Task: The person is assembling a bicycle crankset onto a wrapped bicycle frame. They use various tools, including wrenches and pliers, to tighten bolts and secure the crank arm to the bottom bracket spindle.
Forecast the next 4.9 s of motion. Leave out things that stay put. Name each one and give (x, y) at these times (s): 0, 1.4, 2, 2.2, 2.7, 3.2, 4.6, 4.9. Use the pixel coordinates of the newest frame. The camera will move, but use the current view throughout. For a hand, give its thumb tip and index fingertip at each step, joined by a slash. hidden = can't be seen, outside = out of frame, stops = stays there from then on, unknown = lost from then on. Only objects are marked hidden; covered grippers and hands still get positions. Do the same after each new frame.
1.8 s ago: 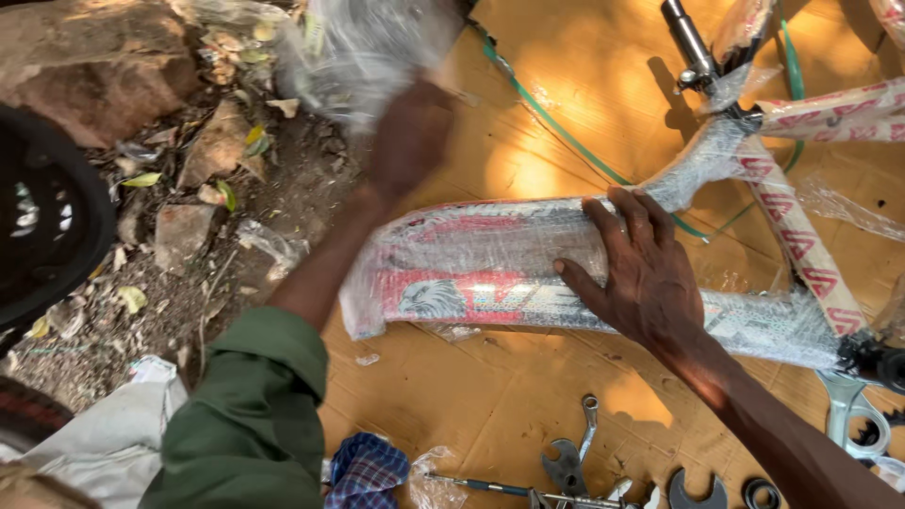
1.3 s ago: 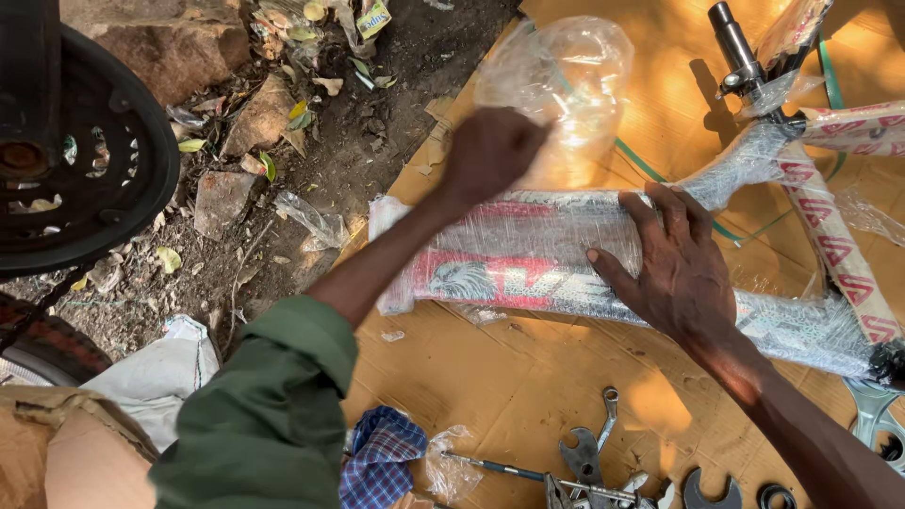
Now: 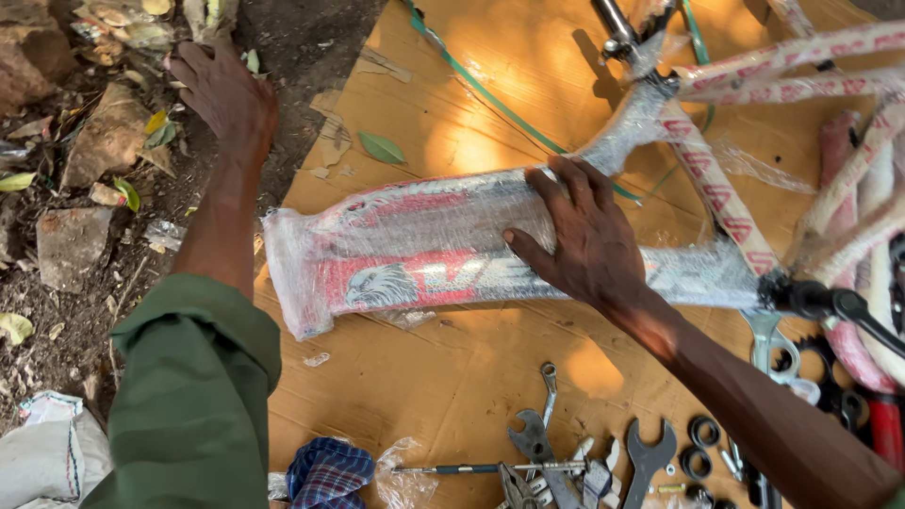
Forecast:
plastic-wrapped bicycle frame: (594, 226) (594, 226) (594, 226) (602, 209) (605, 213) (622, 202) (878, 162) outside
crumpled clear plastic bag: (209, 17) hidden (91, 129) stops
left hand: (255, 85)/(229, 55) (734, 396)/(750, 359) (478, 194)/(441, 160) (370, 248)/(323, 255) (371, 249)/(334, 262) (351, 246)/(351, 255) unknown
right hand: (508, 235)/(535, 172) outside/(785, 498) (837, 459)/(827, 404) (822, 366)/(811, 318) (803, 280)/(829, 218) (812, 302)/(832, 226) outside unknown

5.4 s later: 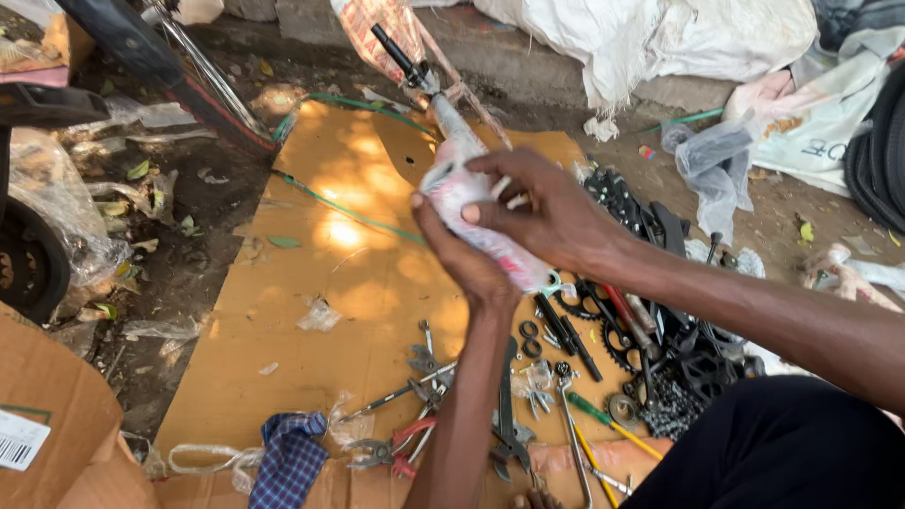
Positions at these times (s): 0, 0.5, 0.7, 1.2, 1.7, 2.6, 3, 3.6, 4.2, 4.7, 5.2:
plastic-wrapped bicycle frame: (464, 170) (476, 194) (480, 197) (502, 200) (480, 195) (492, 197) (496, 195) (517, 183) (505, 170) (497, 154) (484, 216)
left hand: (414, 204)/(459, 165) (425, 219)/(459, 188) (426, 221)/(461, 180) (473, 202)/(473, 182) (508, 212)/(468, 188) (436, 241)/(475, 222) (461, 238)/(457, 213) (495, 188)/(480, 163) (522, 191)/(521, 203) (494, 188)/(491, 193) (483, 192)/(475, 208)
right hand: (471, 220)/(472, 179) (504, 211)/(503, 212) (526, 188)/(527, 189) (514, 172)/(511, 176) (495, 196)/(504, 191) (515, 234)/(505, 226) (505, 220)/(514, 210) (548, 229)/(554, 181) (553, 239)/(557, 164) (539, 232)/(541, 148) (517, 271)/(517, 184)

